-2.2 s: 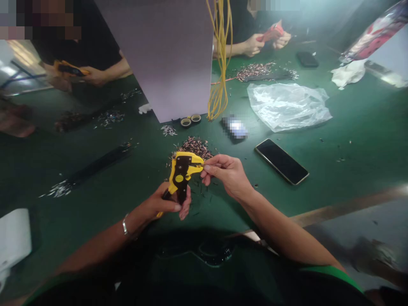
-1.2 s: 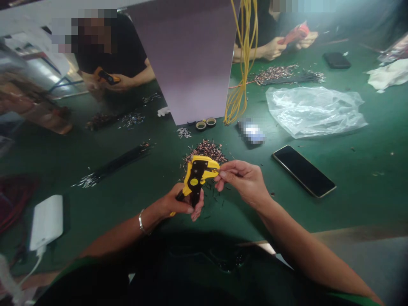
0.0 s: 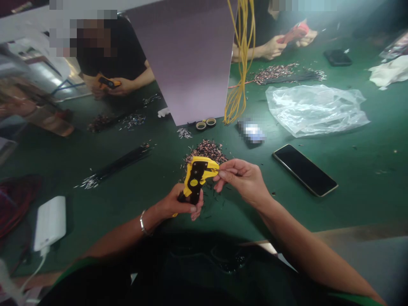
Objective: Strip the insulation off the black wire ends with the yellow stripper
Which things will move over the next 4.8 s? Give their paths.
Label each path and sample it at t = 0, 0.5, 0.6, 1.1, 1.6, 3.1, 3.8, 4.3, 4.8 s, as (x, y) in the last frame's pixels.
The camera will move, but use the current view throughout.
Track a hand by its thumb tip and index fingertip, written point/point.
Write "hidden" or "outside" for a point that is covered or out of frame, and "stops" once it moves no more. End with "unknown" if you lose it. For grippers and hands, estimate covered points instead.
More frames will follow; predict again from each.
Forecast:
left hand: (197, 211)/(201, 202) (199, 208)/(197, 203) (199, 207)/(197, 202) (199, 210)/(198, 204) (195, 212)/(206, 194) (192, 211)/(206, 193) (193, 215)/(207, 197) (187, 218)/(207, 202) (186, 218)/(204, 205)

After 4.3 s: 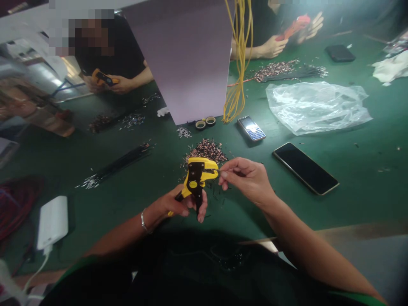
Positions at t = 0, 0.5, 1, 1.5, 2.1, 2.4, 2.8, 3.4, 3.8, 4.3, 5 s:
left hand: (186, 218)/(206, 201) (185, 217)/(203, 204) (190, 214)/(201, 203) (195, 210)/(198, 205) (197, 207)/(195, 203) (198, 208)/(201, 201) (189, 212)/(205, 197) (186, 213)/(202, 201) stops

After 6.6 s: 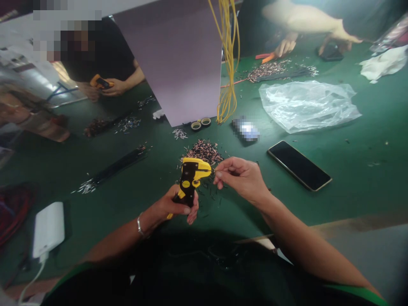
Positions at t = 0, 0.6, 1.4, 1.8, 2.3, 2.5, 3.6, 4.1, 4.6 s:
yellow and black wire stripper: (188, 180) (188, 178) (181, 171) (185, 174) (187, 177) (189, 180) (193, 183) stops
thin black wire: (219, 172) (220, 172) (216, 174) (216, 171) (213, 176) (211, 179) (203, 184) stops
left hand: (190, 213)/(195, 206) (191, 210)/(190, 205) (188, 199)/(193, 191) (187, 208)/(197, 195) (188, 211)/(200, 195) (190, 215)/(200, 199) (198, 210)/(202, 205) stops
right hand: (217, 175)/(218, 173) (216, 174)/(218, 173) (212, 177)/(214, 177) (212, 174)/(215, 173) (210, 178)/(211, 179) (209, 180)/(209, 183) (204, 185)/(202, 190) stops

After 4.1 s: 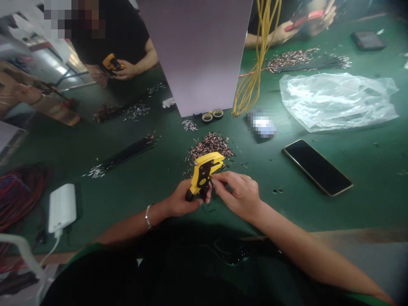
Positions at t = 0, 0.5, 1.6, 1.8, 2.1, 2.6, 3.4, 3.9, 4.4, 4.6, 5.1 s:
yellow and black wire stripper: (203, 176) (203, 177) (202, 174) (200, 173) (198, 169) (195, 165) (194, 166) (198, 171) (196, 181) (195, 186) (194, 186)
thin black wire: (214, 178) (214, 178) (213, 175) (211, 173) (217, 171) (216, 167) (200, 121) hidden hidden hidden hidden
left hand: (205, 203)/(210, 198) (206, 203)/(208, 200) (209, 196)/(201, 193) (210, 196)/(203, 193) (208, 196)/(206, 186) (200, 192)/(206, 181) (198, 193)/(206, 183) (201, 198)/(208, 188) (202, 197)/(207, 188) stops
right hand: (215, 180)/(212, 183) (214, 180)/(210, 183) (213, 176)/(208, 178) (214, 175)/(208, 178) (216, 171)/(214, 174) (214, 165)/(215, 171) (203, 122)/(202, 119) (207, 135)/(203, 133) unknown

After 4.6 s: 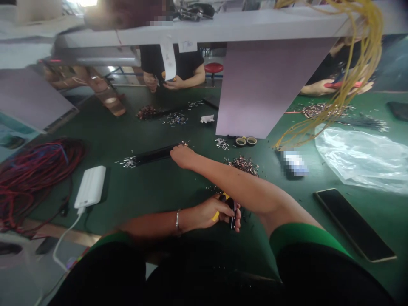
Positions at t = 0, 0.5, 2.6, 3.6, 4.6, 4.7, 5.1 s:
yellow and black wire stripper: (228, 202) (226, 202) hidden (209, 157) (201, 151) stops
thin black wire: hidden hidden (213, 169) (288, 197) (280, 192) stops
right hand: (178, 156)/(174, 156) (177, 156)/(175, 159) (210, 176)/(208, 178) (293, 233)/(287, 227) (215, 207)/(209, 191) (225, 197)/(219, 182) (232, 248)/(219, 227)

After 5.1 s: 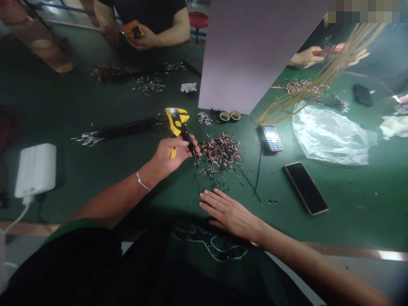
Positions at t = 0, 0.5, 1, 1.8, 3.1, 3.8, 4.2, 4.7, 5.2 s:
yellow and black wire stripper: (178, 127) (175, 125) (181, 127) (187, 132) (191, 134) (192, 136) (204, 144) (206, 148) (207, 151)
left hand: (187, 144)/(193, 138) (185, 142)/(190, 136) (188, 144)/(195, 139) (194, 153)/(199, 147) (196, 154)/(202, 148) (196, 158)/(203, 151) (201, 173)/(212, 161) (197, 179)/(214, 167) (194, 181)/(214, 173)
right hand: (209, 219)/(198, 204) (192, 200)/(182, 186) (239, 162)/(236, 163) (245, 168)/(247, 169) (238, 175)/(238, 179) (228, 162)/(226, 164) (238, 160)/(232, 159) (249, 158)/(239, 156) (248, 158)/(240, 156)

